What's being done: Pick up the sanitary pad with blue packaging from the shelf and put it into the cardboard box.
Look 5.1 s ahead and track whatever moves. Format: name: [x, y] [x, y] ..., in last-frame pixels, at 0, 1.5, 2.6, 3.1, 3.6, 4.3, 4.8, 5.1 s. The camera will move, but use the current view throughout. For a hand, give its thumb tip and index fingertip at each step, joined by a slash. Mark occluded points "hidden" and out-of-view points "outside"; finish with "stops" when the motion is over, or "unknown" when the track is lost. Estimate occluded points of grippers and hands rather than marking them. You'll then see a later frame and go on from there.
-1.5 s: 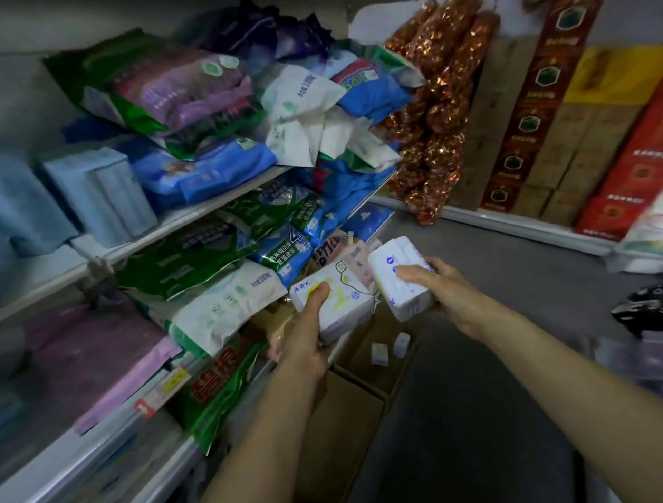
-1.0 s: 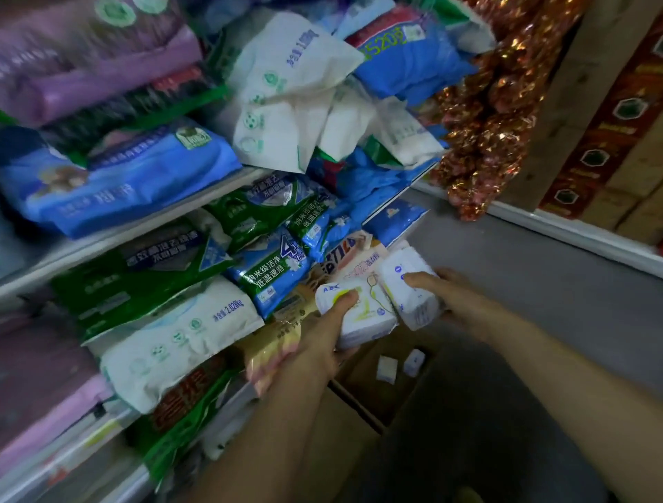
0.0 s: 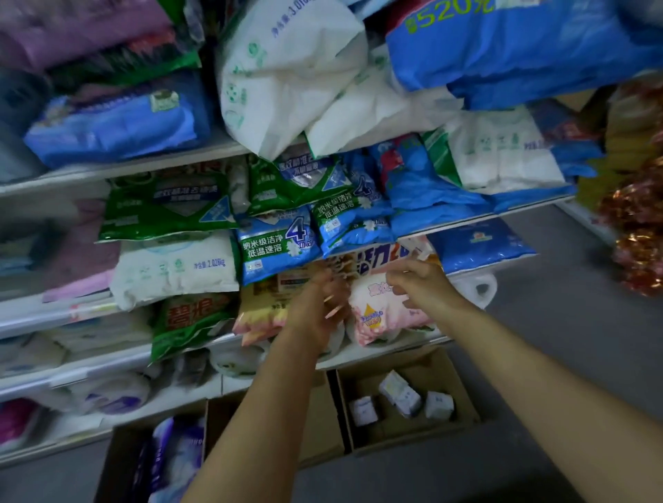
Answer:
left hand: [333, 275]/[340, 278] outside outside outside outside outside outside outside
right hand: [388, 275]/[384, 271] outside outside outside outside outside outside outside

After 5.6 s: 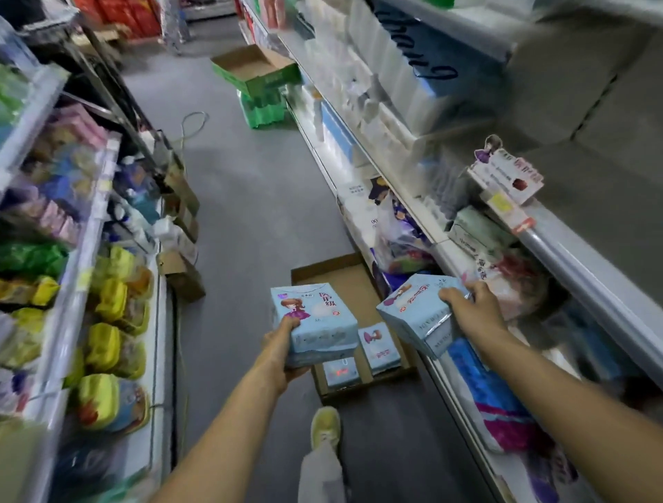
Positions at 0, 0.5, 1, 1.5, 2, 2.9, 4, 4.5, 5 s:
light blue sanitary pad pack with cartoon girl: [314, 323] [334, 316] [348, 333] [338, 345] stops
light blue sanitary pad pack with cartoon girl: [423, 312] [393, 301] [375, 298] [374, 334] stops
left hand: [302, 321]/[305, 331] [324, 308]/[318, 313] [334, 328]/[332, 324] [314, 286]/[316, 288] [309, 232]/[314, 236] [476, 72]/[488, 73] outside outside [441, 4]/outside
right hand: [442, 289]/[453, 289] [392, 266]/[400, 267] [373, 272]/[379, 273] [365, 276]/[366, 271] [359, 238]/[355, 232] [566, 137]/[552, 118] outside outside outside

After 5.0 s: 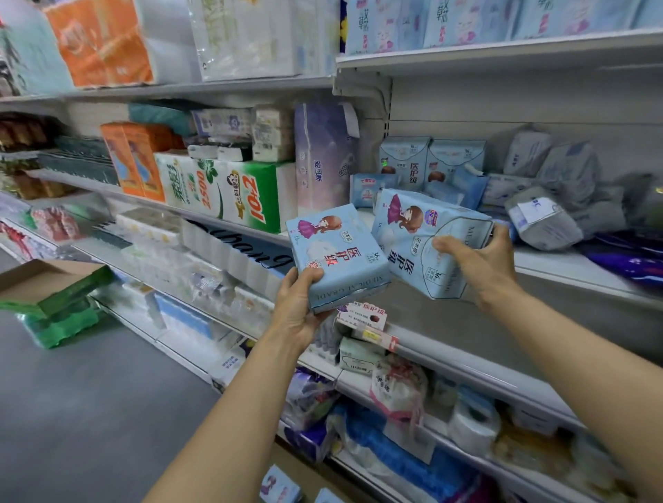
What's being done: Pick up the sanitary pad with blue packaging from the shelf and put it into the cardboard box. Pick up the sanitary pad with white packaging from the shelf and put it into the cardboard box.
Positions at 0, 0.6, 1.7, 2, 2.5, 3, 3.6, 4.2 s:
light blue sanitary pad pack with cartoon girl: [338, 256] [266, 327] outside outside outside outside hidden hidden
light blue sanitary pad pack with cartoon girl: [430, 243] [354, 311] outside outside outside outside outside hidden
left hand: [324, 273]/[317, 266] [247, 341]/[245, 336] outside outside outside [277, 457]/[284, 459] [329, 357]/[338, 354] [417, 251]/[411, 243]
right hand: [435, 239]/[470, 224] [352, 301]/[378, 292] [325, 471]/[349, 491] [331, 498]/outside [316, 502]/[312, 502] [324, 449]/[322, 450] [404, 368]/[398, 368] [496, 281]/[496, 268]

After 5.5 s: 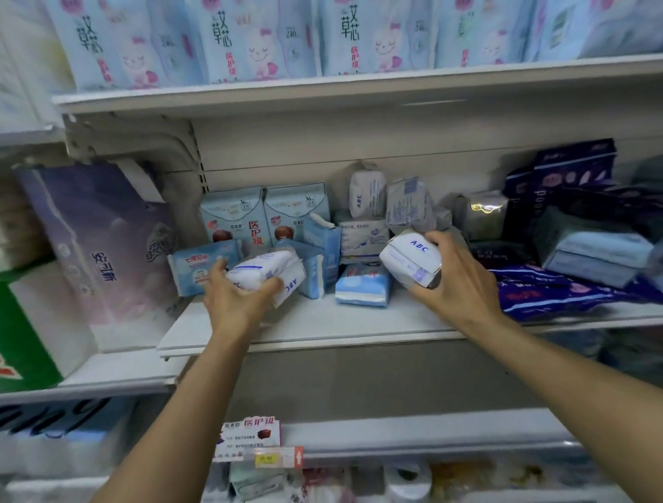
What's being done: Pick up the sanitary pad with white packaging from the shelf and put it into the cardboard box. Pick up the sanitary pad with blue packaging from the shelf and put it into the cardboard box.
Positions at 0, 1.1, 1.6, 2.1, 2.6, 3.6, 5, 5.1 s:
white sanitary pad pack with yellow print: [267, 276] outside outside outside outside outside hidden hidden
white sanitary pad pack with blue print: [412, 259] hidden hidden outside outside outside hidden hidden
left hand: [280, 278]/[224, 259] outside outside outside outside outside outside outside

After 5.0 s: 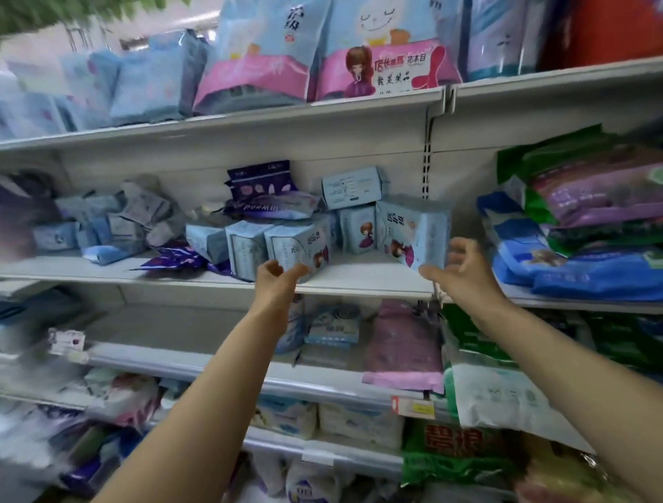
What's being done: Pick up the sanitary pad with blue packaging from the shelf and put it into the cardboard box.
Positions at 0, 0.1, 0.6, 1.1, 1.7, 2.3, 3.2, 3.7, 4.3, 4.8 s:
light blue sanitary pad pack with cartoon girl: [299, 248] [299, 248] [305, 244] [300, 262] [98, 386] outside outside outside outside outside
light blue sanitary pad pack with cartoon girl: [412, 234] [412, 234] [415, 230] [411, 246] [270, 318] [57, 419] [31, 454] [52, 488] outside outside
left hand: [306, 266]/[286, 263] [305, 259]/[276, 256] [318, 250]/[277, 249] [292, 270]/[284, 270] [45, 411]/[68, 412] outside outside outside outside outside
right hand: [416, 269]/[447, 243] [417, 255]/[451, 229] [401, 239]/[438, 232] [404, 250]/[437, 242] [250, 334]/[272, 321] [16, 427]/[45, 410] outside/[3, 447] [12, 474]/[25, 475] outside outside

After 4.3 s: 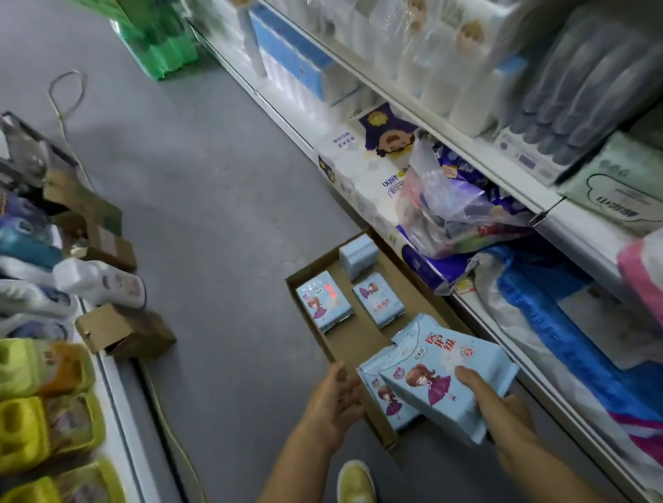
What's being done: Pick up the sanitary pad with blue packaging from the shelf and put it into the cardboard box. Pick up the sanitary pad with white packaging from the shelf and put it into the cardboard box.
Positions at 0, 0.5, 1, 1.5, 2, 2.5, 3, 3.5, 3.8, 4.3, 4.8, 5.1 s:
light blue sanitary pad pack with cartoon girl: [443, 373] [365, 346] [365, 346] [365, 346] hidden hidden hidden hidden hidden hidden hidden hidden
left hand: [348, 365]/[358, 374] [312, 344]/[323, 347] [283, 246]/[308, 249] unknown
right hand: [454, 375]/[458, 385] [423, 318]/[434, 329] [486, 259]/[495, 237] unknown

